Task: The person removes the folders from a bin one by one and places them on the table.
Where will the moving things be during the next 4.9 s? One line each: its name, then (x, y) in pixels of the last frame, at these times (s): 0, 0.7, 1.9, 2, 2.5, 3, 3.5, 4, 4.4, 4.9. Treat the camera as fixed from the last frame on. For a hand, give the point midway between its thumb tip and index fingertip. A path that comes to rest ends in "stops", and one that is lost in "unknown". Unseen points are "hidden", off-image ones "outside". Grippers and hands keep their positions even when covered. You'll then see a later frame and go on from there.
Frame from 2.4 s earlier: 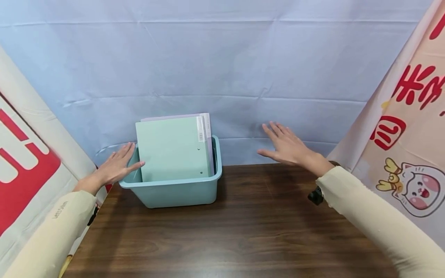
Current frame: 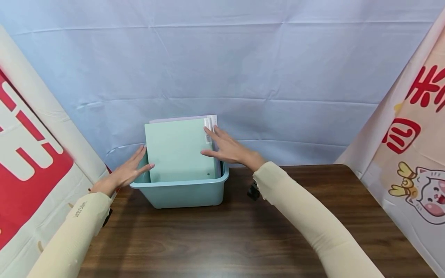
mint green folder: (182, 158) (182, 158) (180, 158) (179, 157) (180, 158) (184, 150) (189, 141) (197, 128) (203, 119) (216, 109)
right hand: (209, 139) (204, 143) (201, 145) (200, 147) (201, 146) (206, 141) (215, 131) (227, 120) (236, 112) (253, 104)

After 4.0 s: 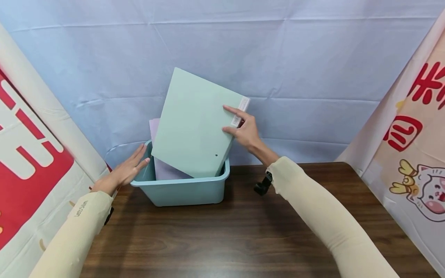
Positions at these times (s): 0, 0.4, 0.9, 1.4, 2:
mint green folder: (198, 127) (204, 118) (217, 107) (232, 103) (254, 113)
right hand: (228, 118) (237, 110) (254, 101) (272, 97) (294, 99)

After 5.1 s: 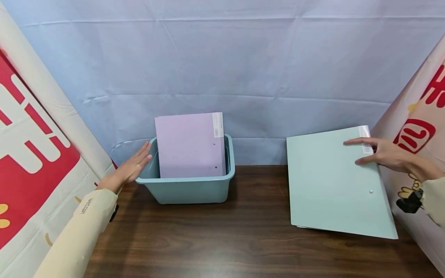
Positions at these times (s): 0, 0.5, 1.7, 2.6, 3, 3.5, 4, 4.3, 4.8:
mint green folder: (337, 180) (338, 185) (341, 195) (341, 198) stops
right hand: (354, 153) (351, 159) (348, 170) (348, 178) (349, 179) (346, 171) (341, 164) (334, 161) (322, 157)

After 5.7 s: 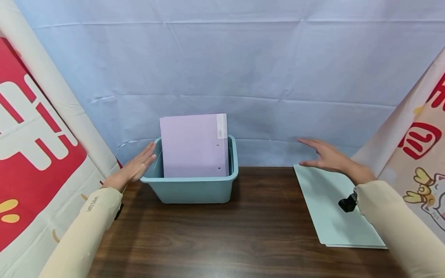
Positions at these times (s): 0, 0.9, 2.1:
right hand: (303, 151) (280, 142) (254, 137)

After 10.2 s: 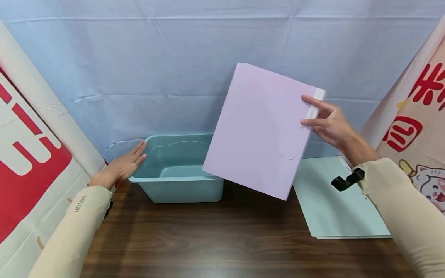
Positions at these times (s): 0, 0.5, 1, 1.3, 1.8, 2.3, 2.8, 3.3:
lavender folder: (263, 130) (280, 151) (280, 172) (275, 178) (270, 184) (267, 186) (265, 194) (262, 199)
right hand: (306, 110) (319, 124) (311, 141) (302, 148) (292, 156) (288, 159) (284, 164) (283, 170)

